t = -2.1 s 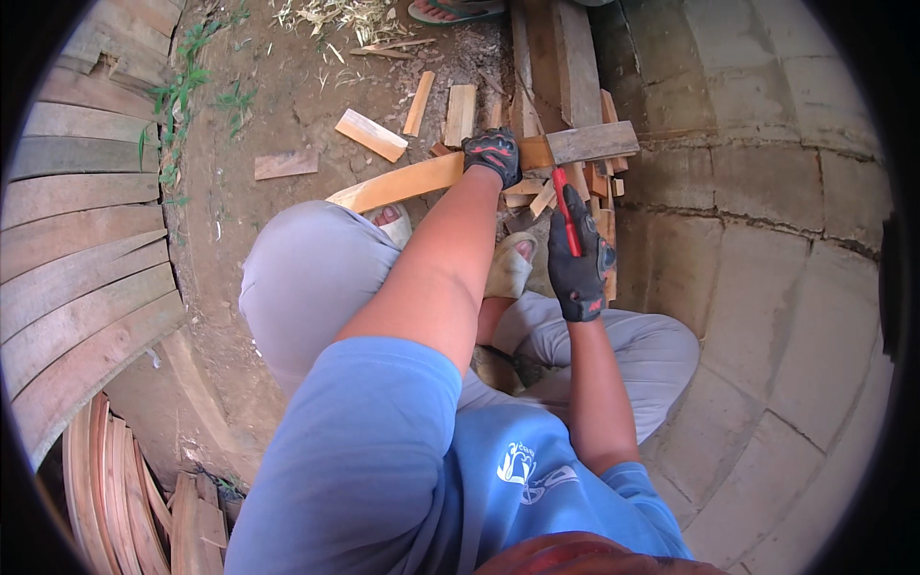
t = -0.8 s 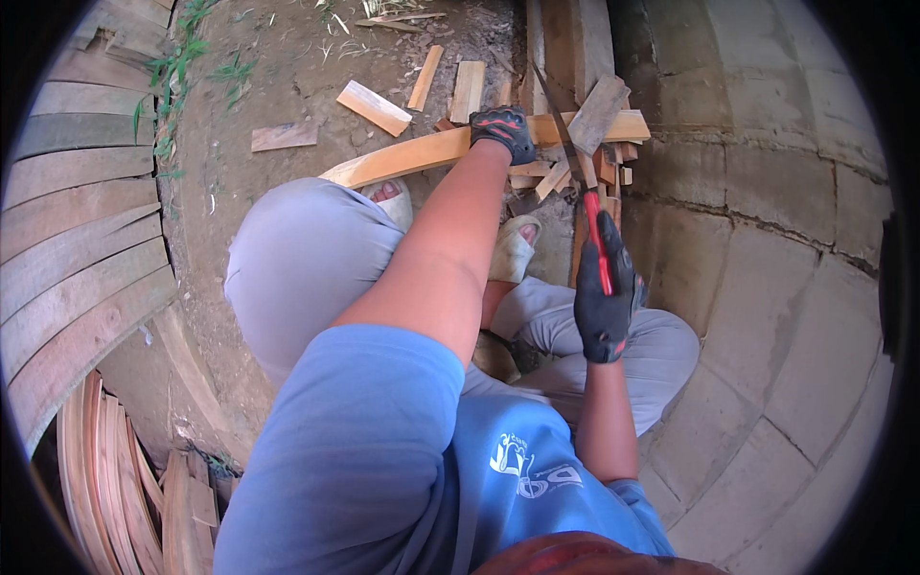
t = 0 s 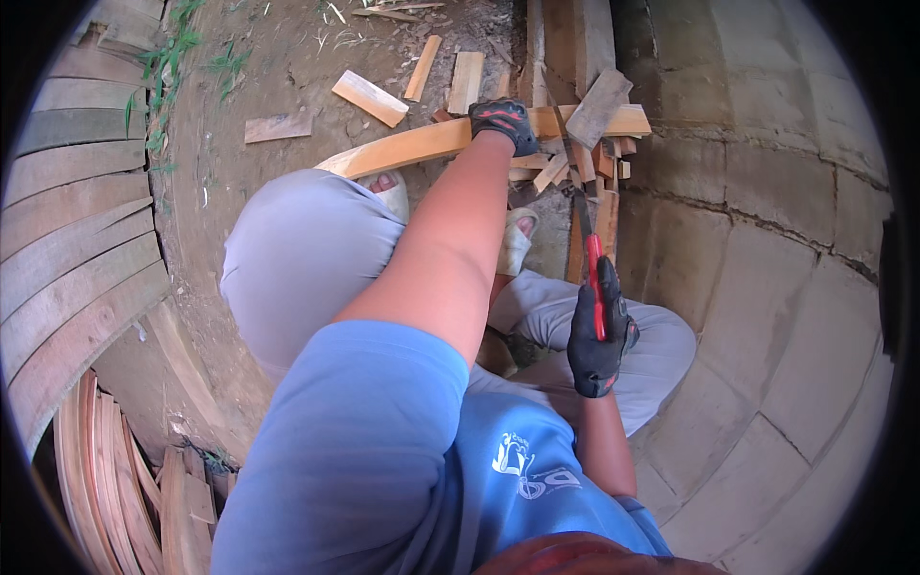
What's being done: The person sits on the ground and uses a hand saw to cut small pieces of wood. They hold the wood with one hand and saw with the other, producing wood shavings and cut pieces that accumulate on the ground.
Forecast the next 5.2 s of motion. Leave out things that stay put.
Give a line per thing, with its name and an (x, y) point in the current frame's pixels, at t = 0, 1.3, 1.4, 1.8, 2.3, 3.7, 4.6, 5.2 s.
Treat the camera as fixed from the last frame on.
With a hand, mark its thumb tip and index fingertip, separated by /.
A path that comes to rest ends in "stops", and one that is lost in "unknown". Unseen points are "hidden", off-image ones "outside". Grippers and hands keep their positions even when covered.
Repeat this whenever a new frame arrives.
red-handled hand saw: (588, 230) (566, 102) (568, 128) (584, 193) (572, 182) (622, 164) (583, 138) (609, 216)
long pale wooden plank: (479, 132) (477, 132) (480, 132) (473, 134) (473, 135) (503, 131) (491, 138) (488, 140)
right hand: (585, 290)/(600, 260) (572, 143)/(580, 119) (572, 173)/(584, 146) (583, 254)/(597, 225) (569, 239)/(582, 208) (619, 222)/(635, 191) (591, 190)/(601, 161) (616, 272)/(626, 243)

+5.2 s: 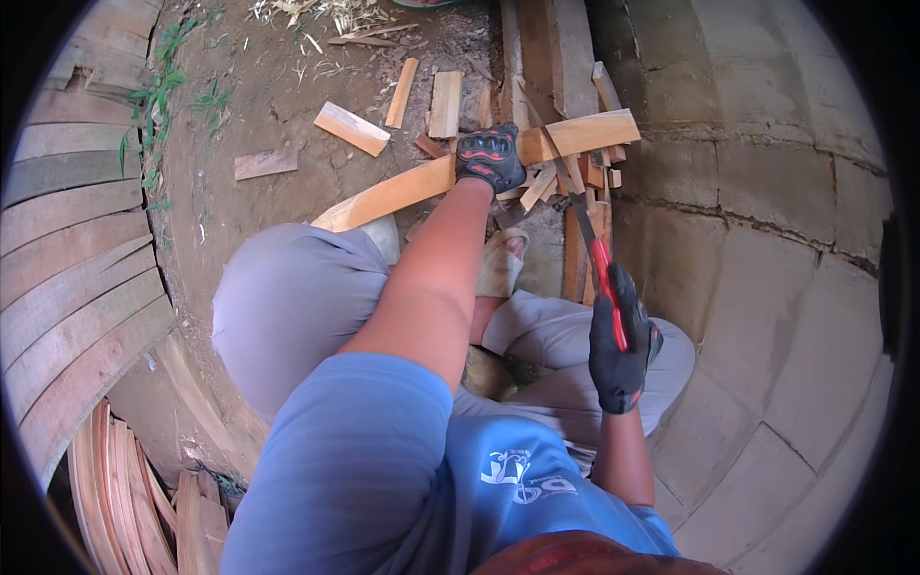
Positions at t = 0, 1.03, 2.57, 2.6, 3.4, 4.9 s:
red-handled hand saw: (592, 237) (558, 147) (571, 258) (572, 261) (576, 187) (584, 229)
right hand: (601, 295)/(612, 264) (571, 197)/(578, 166) (555, 345)/(589, 294) (555, 345)/(590, 293) (583, 244)/(598, 212) (589, 294)/(604, 261)

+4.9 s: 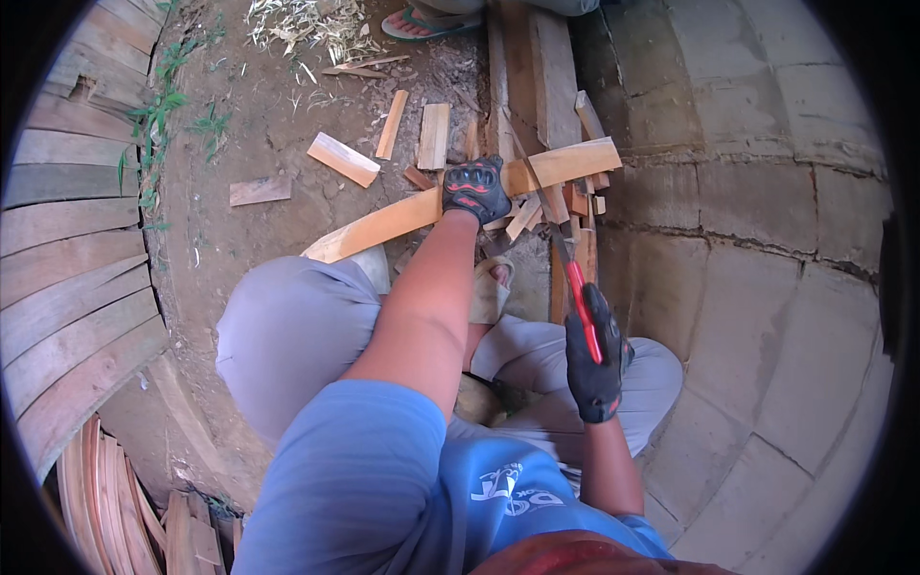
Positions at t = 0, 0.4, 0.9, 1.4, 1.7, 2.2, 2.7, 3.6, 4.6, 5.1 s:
red-handled hand saw: (566, 257) (572, 268) (517, 136) (574, 280) (569, 270) (516, 130) (523, 140) (518, 137) (536, 165) (585, 306)
right hand: (572, 320)/(586, 288) (578, 333)/(598, 297) (521, 177)/(529, 150) (575, 345)/(590, 311) (572, 336)/(586, 301) (517, 163)/(526, 134) (525, 189)/(538, 155) (523, 181)/(533, 151) (547, 213)/(557, 182) (587, 375)/(604, 343)

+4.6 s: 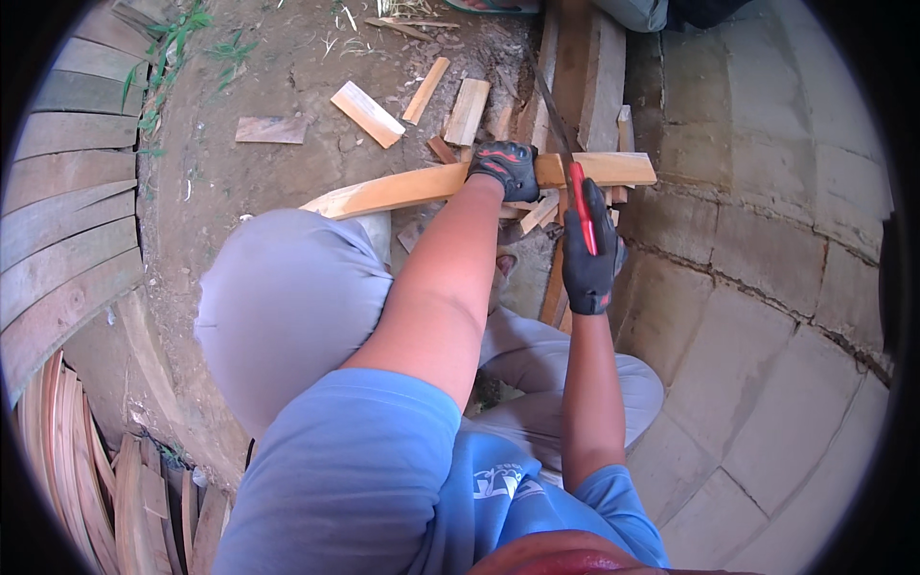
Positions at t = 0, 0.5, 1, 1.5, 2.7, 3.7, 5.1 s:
red-handled hand saw: (572, 164) (592, 313) (572, 154) (592, 320) (589, 244) (583, 195) (595, 325)
left hand: (526, 187)/(524, 165) (523, 190)/(523, 164) (526, 192)/(529, 170) (517, 191)/(520, 169) (513, 191)/(513, 178) (538, 173)/(529, 160) (534, 169)/(527, 158)
right hand: (574, 214)/(588, 186) (582, 382)/(604, 353) (571, 204)/(588, 176) (580, 386)/(604, 358) (584, 304)/(604, 277) (584, 251)/(598, 224) (583, 390)/(608, 362)

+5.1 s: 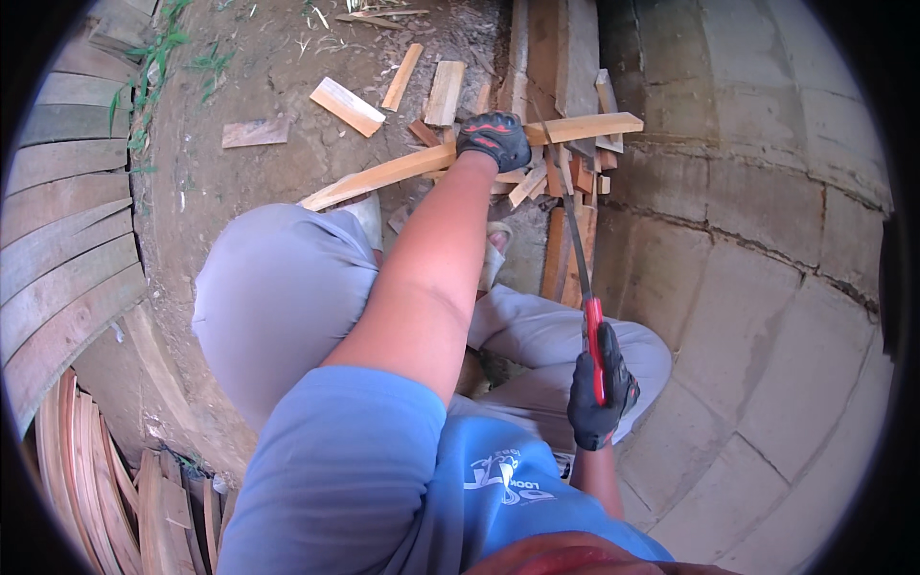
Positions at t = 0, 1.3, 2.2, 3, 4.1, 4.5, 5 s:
red-handled hand saw: (588, 290) (560, 156) (591, 276) (581, 144) (589, 237) (587, 227) (559, 157)
long pale wooden plank: (469, 148) (462, 152) (466, 149) (450, 179) (470, 156) stops
left hand: (516, 143)/(509, 133) (517, 144)/(509, 135) (516, 144)/(509, 133) (510, 177)/(504, 162) (521, 148)/(513, 134) stops
right hand: (582, 358)/(604, 327) (568, 209)/(579, 178) (595, 336)/(611, 305) (591, 199)/(604, 172) (597, 297)/(609, 265) (593, 288)/(603, 256) (571, 206)/(580, 172)

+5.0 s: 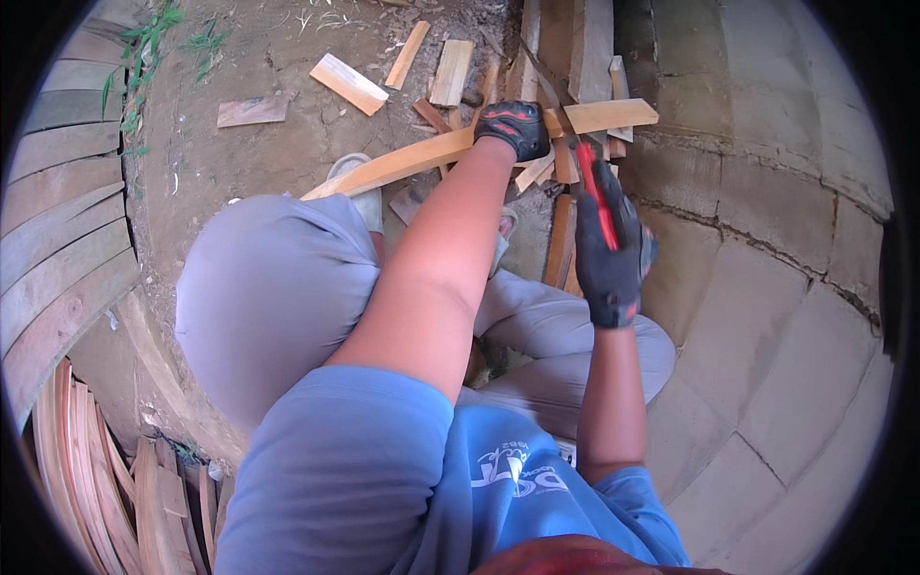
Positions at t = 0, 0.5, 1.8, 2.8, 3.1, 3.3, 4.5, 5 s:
red-handled hand saw: (578, 144) (566, 97) (566, 108) (609, 283) (565, 110) (568, 110) (608, 291) (566, 104)
right hand: (588, 196)/(599, 161) (577, 143)/(586, 119) (569, 156)/(583, 127) (605, 345)/(623, 316) (573, 162)/(584, 133) (574, 159)/(585, 133) (607, 356)/(625, 328) (577, 153)/(587, 126)

